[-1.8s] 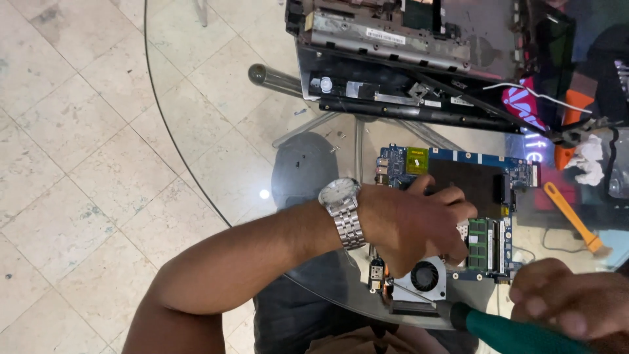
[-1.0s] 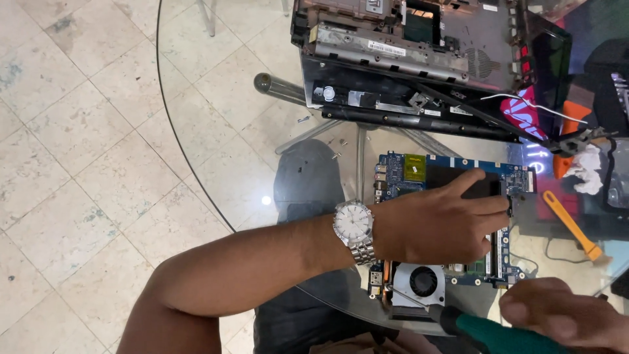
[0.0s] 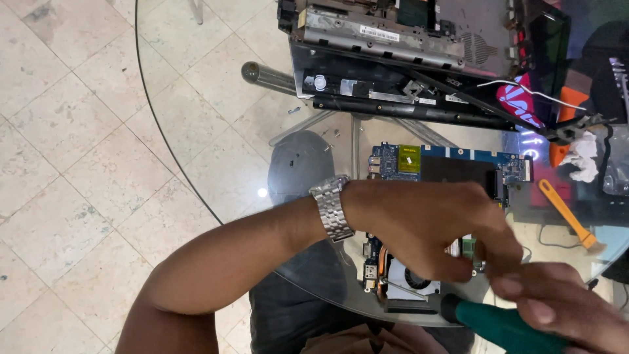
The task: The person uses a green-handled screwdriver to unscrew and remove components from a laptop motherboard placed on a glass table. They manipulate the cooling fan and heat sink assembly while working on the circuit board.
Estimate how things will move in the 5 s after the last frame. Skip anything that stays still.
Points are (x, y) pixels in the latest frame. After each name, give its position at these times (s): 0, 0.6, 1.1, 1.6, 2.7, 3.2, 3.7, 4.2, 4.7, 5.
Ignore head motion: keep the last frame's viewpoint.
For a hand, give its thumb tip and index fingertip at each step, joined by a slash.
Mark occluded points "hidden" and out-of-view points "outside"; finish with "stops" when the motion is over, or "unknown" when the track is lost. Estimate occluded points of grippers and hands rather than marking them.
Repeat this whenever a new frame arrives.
green-handled screwdriver: (472, 314) (481, 322) (478, 322) (482, 306) (489, 311) (485, 307) (479, 308) (469, 307) (470, 305) (472, 301)
left hand: (469, 269)/(492, 289) (453, 330)/(516, 315) (452, 325)/(483, 315) (453, 328)/(487, 311) (421, 306)/(419, 298) (419, 300)/(420, 292) (419, 296)/(419, 293) (418, 289)/(413, 287) (422, 295)/(414, 281) (423, 297)/(418, 278)
right hand: outside/(522, 305) (561, 351)/(535, 311) (571, 330)/(521, 303) (522, 337)/(519, 281) (518, 317)/(527, 281) (542, 319)/(521, 276) (565, 328)/(500, 288) (507, 334)/(475, 287) (554, 320)/(506, 289) (550, 303)/(495, 287)

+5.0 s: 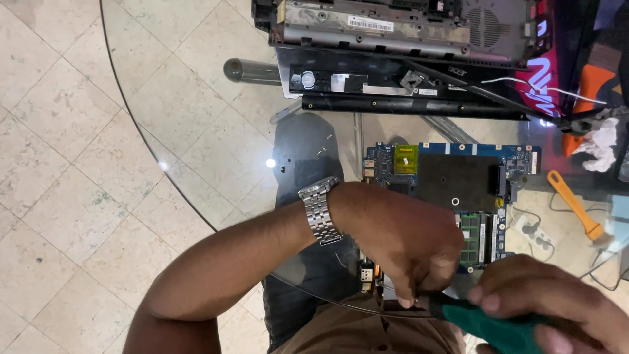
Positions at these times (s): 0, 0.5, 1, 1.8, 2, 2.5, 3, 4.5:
green-handled screwdriver: (462, 315) (471, 311) (541, 292) (549, 300) (550, 297) (554, 296) (555, 292) (563, 215)
left hand: (412, 313)/(408, 292) (415, 315)/(411, 298) (376, 282)/(363, 296) (394, 281)/(386, 293) (398, 281)/(391, 294) (409, 285)/(388, 303) (402, 281)/(386, 295) (435, 342)/(427, 260)
right hand: (540, 320)/(488, 296) (513, 335)/(514, 286) outside (613, 312)/(622, 280) (606, 303)/(610, 268) (604, 298)/(609, 270) (604, 292)/(603, 264) (607, 234)/(595, 227)

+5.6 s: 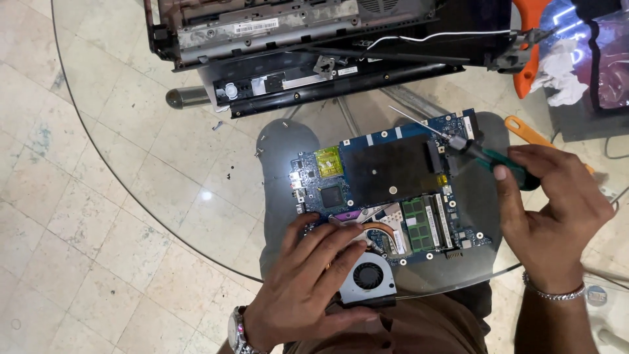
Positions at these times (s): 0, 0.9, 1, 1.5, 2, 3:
left hand: (382, 317)/(363, 244) (360, 322)/(360, 260) (360, 326)/(361, 262) (357, 328)/(354, 266) (353, 314)/(349, 260) (342, 305)/(337, 263)
right hand: (503, 162)/(516, 158) (385, 310)/(381, 290) (382, 311)/(380, 291) (389, 309)/(385, 294) (373, 303)/(378, 284) (366, 306)/(378, 282)

